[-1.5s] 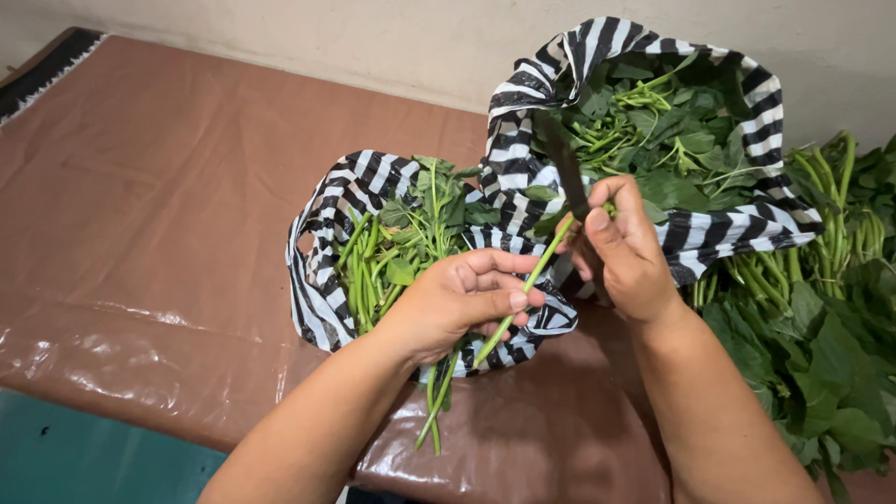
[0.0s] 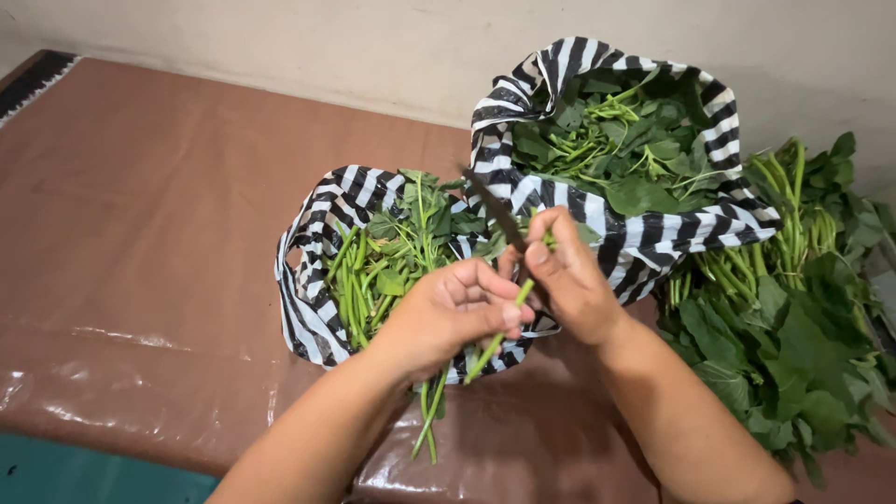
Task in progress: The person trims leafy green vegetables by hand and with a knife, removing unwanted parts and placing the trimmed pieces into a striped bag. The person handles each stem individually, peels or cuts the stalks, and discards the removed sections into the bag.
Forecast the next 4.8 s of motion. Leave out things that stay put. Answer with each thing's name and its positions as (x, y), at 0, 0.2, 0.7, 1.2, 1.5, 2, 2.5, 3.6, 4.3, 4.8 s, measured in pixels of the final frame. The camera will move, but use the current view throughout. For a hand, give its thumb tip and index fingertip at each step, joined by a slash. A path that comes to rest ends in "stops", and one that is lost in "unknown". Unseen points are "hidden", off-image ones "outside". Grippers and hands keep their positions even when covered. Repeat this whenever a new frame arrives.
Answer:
knife with wooden handle: (512, 234) (630, 135) (638, 92) (644, 105) (675, 91) (476, 238) (478, 246) (532, 222) (539, 219) (551, 214)
long leafy green stem: (426, 252) (426, 252) (426, 252) (426, 252) (426, 252) (426, 252) (436, 260) (483, 260) (483, 249) (478, 243)
small leafy sprig: (543, 235) (579, 158) hidden hidden hidden hidden hidden hidden hidden hidden
left hand: (509, 306)/(508, 294) (437, 247)/(426, 236) (375, 242)/(369, 231) (401, 247)/(397, 239) (412, 252)/(404, 242) (429, 244)/(415, 239) (437, 232)/(434, 230) (474, 289)/(471, 281) (495, 296)/(494, 282) (490, 281)/(485, 257)
right hand: (535, 243)/(531, 239) (653, 164)/(636, 159) (652, 74)/(635, 92) (656, 81)/(632, 99) (698, 55)/(647, 73) (467, 244)/(453, 242) (452, 272)/(455, 251) (503, 247)/(501, 230) (501, 260)/(502, 219) (500, 250)/(513, 215)

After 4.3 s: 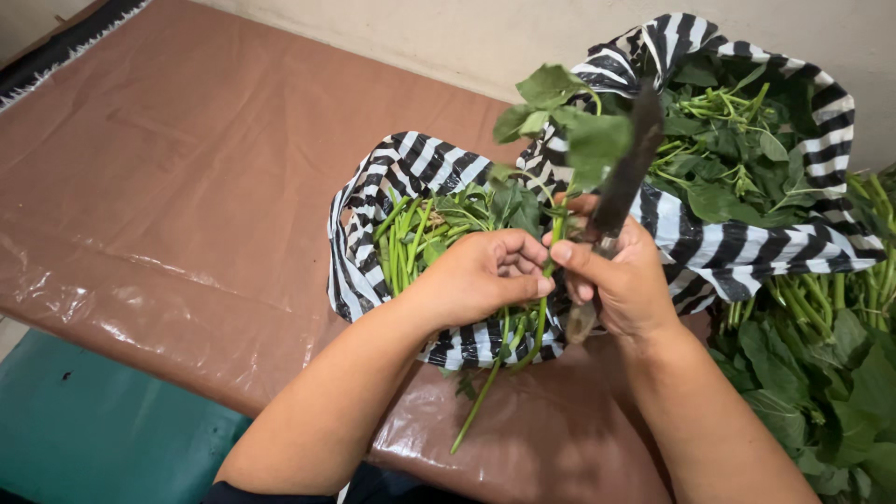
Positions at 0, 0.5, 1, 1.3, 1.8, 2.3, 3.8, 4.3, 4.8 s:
knife with wooden handle: (610, 213) (626, 209) (621, 211) (597, 223) (598, 222) (603, 219) (531, 233) (624, 191) (798, 110)
long leafy green stem: (556, 235) (549, 228) (532, 219) (530, 218) (535, 228) (524, 226) (527, 238) (524, 225) (506, 208)
left hand: (547, 286)/(548, 272) (545, 270)/(543, 244) (535, 251)/(536, 220) (527, 250)/(528, 210) (532, 254)/(534, 212) (527, 244)/(525, 207) (528, 250)/(518, 217) (534, 258)/(527, 220) (503, 208)/(517, 199)
right hand: (562, 250)/(569, 206) (563, 239)/(582, 204) (568, 241)/(575, 211) (551, 253)/(549, 239) (557, 249)/(550, 216) (564, 241)/(565, 239) (553, 248)/(542, 238) (656, 184)/(640, 184) (858, 83)/(779, 82)

